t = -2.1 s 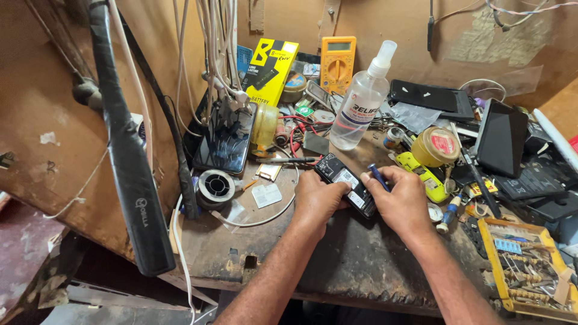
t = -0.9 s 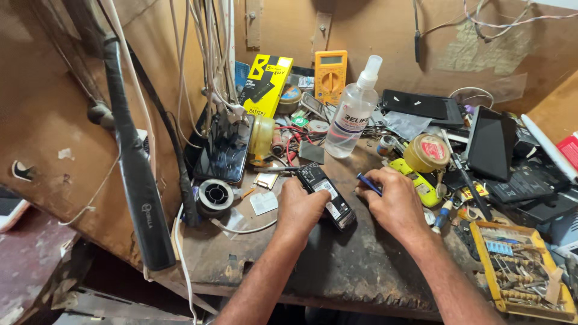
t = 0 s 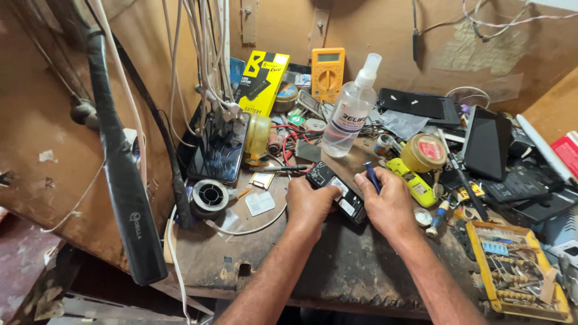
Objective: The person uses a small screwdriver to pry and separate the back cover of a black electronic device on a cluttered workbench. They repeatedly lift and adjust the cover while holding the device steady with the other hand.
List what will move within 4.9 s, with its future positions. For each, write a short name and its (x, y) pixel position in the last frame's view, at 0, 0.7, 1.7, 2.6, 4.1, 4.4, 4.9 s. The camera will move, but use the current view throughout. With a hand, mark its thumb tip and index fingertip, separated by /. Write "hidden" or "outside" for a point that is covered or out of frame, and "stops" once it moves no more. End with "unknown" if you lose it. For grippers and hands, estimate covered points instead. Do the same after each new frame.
small blue screwdriver: (375, 181) (372, 187) (370, 188) (371, 188) (398, 169) (394, 168) (389, 168)
left hand: (339, 190)/(331, 187) (341, 190)/(333, 189) (341, 190)/(334, 188) (339, 190)/(332, 186) (344, 188)/(323, 182) stops
right hand: (360, 177)/(366, 184) (359, 183)/(363, 184) (354, 187)/(358, 186) (354, 184)/(360, 188) (397, 164)/(407, 160) (393, 168)/(420, 146) (385, 168)/(408, 146)

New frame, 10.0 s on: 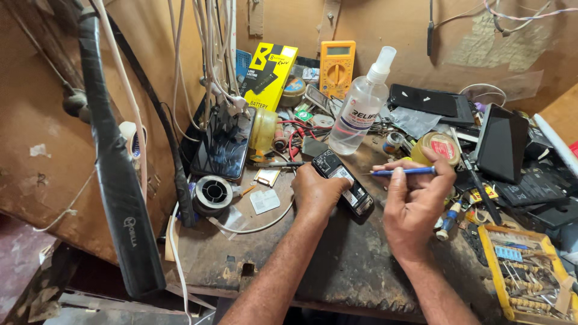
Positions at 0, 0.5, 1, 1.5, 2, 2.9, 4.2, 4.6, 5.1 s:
black phone with open back: (342, 183) (342, 183) (343, 183) (342, 184) (350, 170) (299, 139) (282, 163) (340, 187) (345, 189)
small blue screwdriver: (403, 172) (392, 174) (383, 165) (400, 164) (417, 185) (398, 179) (336, 174) (395, 175) (383, 181)
left hand: (349, 183)/(332, 176) (350, 184)/(332, 178) (349, 185)/(333, 179) (348, 183)/(329, 176) (343, 178)/(361, 159) (307, 140)/(299, 123) (284, 159)/(274, 147) (341, 183)/(332, 180) (346, 187)/(335, 178)
right hand: (397, 171)/(423, 151) (386, 174)/(406, 152) (372, 155)/(391, 149) (396, 153)/(408, 146) (424, 173)/(436, 170) (397, 171)/(404, 164) (328, 176)/(333, 161) (379, 166)/(382, 178) (366, 177)/(368, 181)

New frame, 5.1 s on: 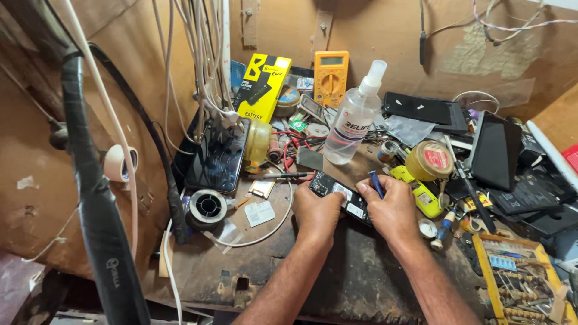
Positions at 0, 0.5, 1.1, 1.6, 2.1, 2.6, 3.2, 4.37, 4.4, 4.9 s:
small blue screwdriver: (378, 188) (378, 188) (378, 189) (379, 191) (380, 191) (380, 191) (375, 191) (396, 193) (396, 193) (398, 197)
right hand: (361, 185)/(364, 188) (359, 185)/(364, 189) (358, 185)/(363, 189) (358, 188)/(361, 188) (361, 187)/(361, 193) (360, 187)/(358, 190) (358, 186)/(364, 188) (374, 186)/(372, 188) (374, 186)/(373, 188) (382, 188)/(375, 185)

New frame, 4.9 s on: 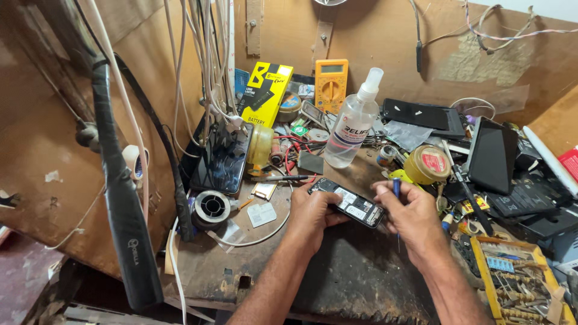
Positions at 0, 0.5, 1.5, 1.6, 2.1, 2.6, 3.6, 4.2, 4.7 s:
black phone with open back: (347, 202) (339, 185) (311, 189) (316, 199) (325, 206) (337, 203) (351, 199) stops
small blue screwdriver: (397, 200) (423, 205) (384, 169) (382, 174) (365, 183) (378, 174) (384, 187) stops
left hand: (335, 198)/(334, 184) (344, 184)/(340, 171) (305, 183)/(285, 165) (310, 190)/(291, 174) (318, 195)/(302, 176) (331, 196)/(318, 173) (341, 188)/(324, 175) stops
right hand: (381, 191)/(375, 189) (438, 188)/(418, 184) (375, 165)/(367, 174) (379, 161)/(366, 166) (349, 188)/(353, 182) (363, 173)/(369, 180) (364, 187)/(368, 191) stops

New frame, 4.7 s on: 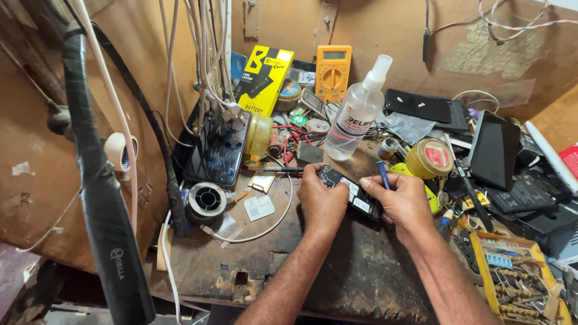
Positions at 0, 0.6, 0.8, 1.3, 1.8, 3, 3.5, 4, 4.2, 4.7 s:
small blue screwdriver: (386, 180) (382, 181) (382, 181) (386, 181) (431, 165) (387, 189) stops
right hand: (364, 182)/(365, 185) (361, 186)/(365, 184) (362, 184)/(365, 184) (365, 181)/(365, 184) (424, 158)/(418, 154) (379, 190)/(394, 178) stops

